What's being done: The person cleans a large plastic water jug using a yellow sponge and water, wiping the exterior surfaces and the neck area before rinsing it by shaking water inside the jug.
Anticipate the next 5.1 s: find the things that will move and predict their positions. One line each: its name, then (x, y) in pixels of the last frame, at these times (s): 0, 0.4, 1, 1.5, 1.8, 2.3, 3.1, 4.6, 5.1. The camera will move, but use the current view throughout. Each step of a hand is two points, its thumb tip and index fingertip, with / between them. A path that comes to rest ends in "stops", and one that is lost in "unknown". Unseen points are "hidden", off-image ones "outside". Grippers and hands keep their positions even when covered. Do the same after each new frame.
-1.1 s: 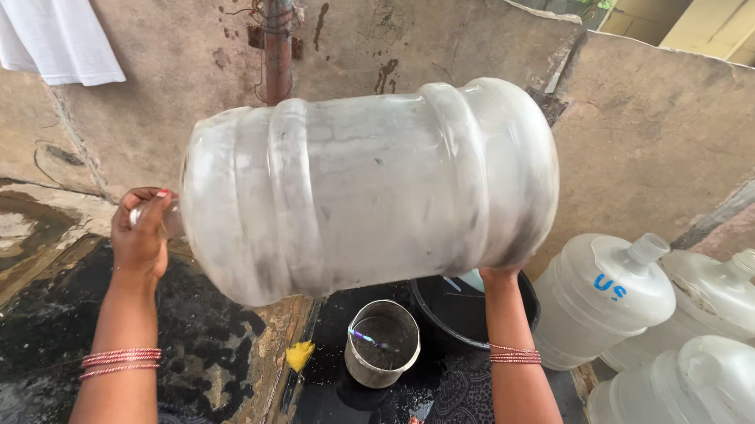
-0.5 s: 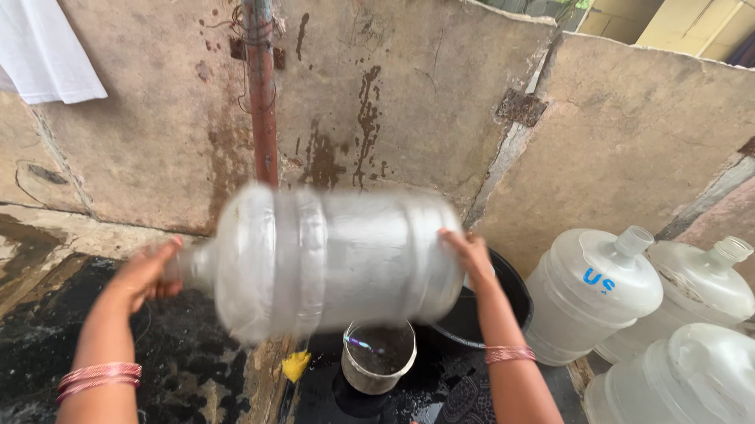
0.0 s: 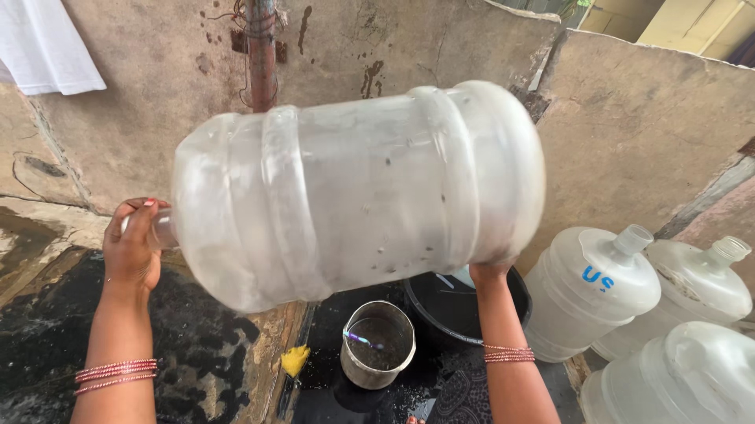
large clear plastic water jug: (357, 196) (333, 291) (357, 193) (337, 294) (354, 173) (315, 229) (325, 177) (340, 220) (321, 202)
left hand: (151, 202)/(147, 208) (181, 244)/(173, 273) (142, 192)/(140, 193) (185, 251)/(180, 278) (148, 202)/(136, 182) (120, 211)/(116, 218) (96, 206)/(104, 192) (162, 217)/(181, 233) (112, 216)/(120, 201)
right hand: (517, 219)/(497, 195) (433, 240)/(431, 251) (524, 219)/(506, 190) (438, 239)/(450, 253) (518, 208)/(501, 189) (475, 215)/(441, 207) (502, 199)/(465, 177) (496, 220)/(478, 208) (475, 227)/(467, 231)

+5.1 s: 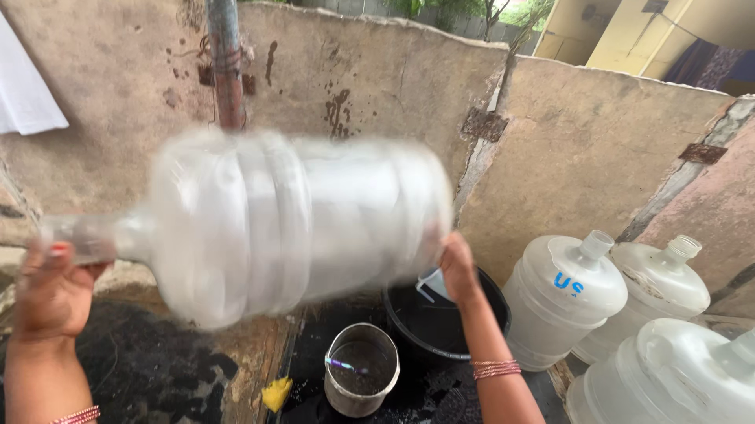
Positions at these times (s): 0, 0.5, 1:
large clear plastic water jug: (295, 224) (280, 229) (200, 305)
left hand: (73, 249)/(82, 233) (37, 250)/(71, 211) (261, 235)/(233, 216)
right hand: (449, 240)/(442, 245) (416, 244)/(405, 225) (355, 257)/(357, 242)

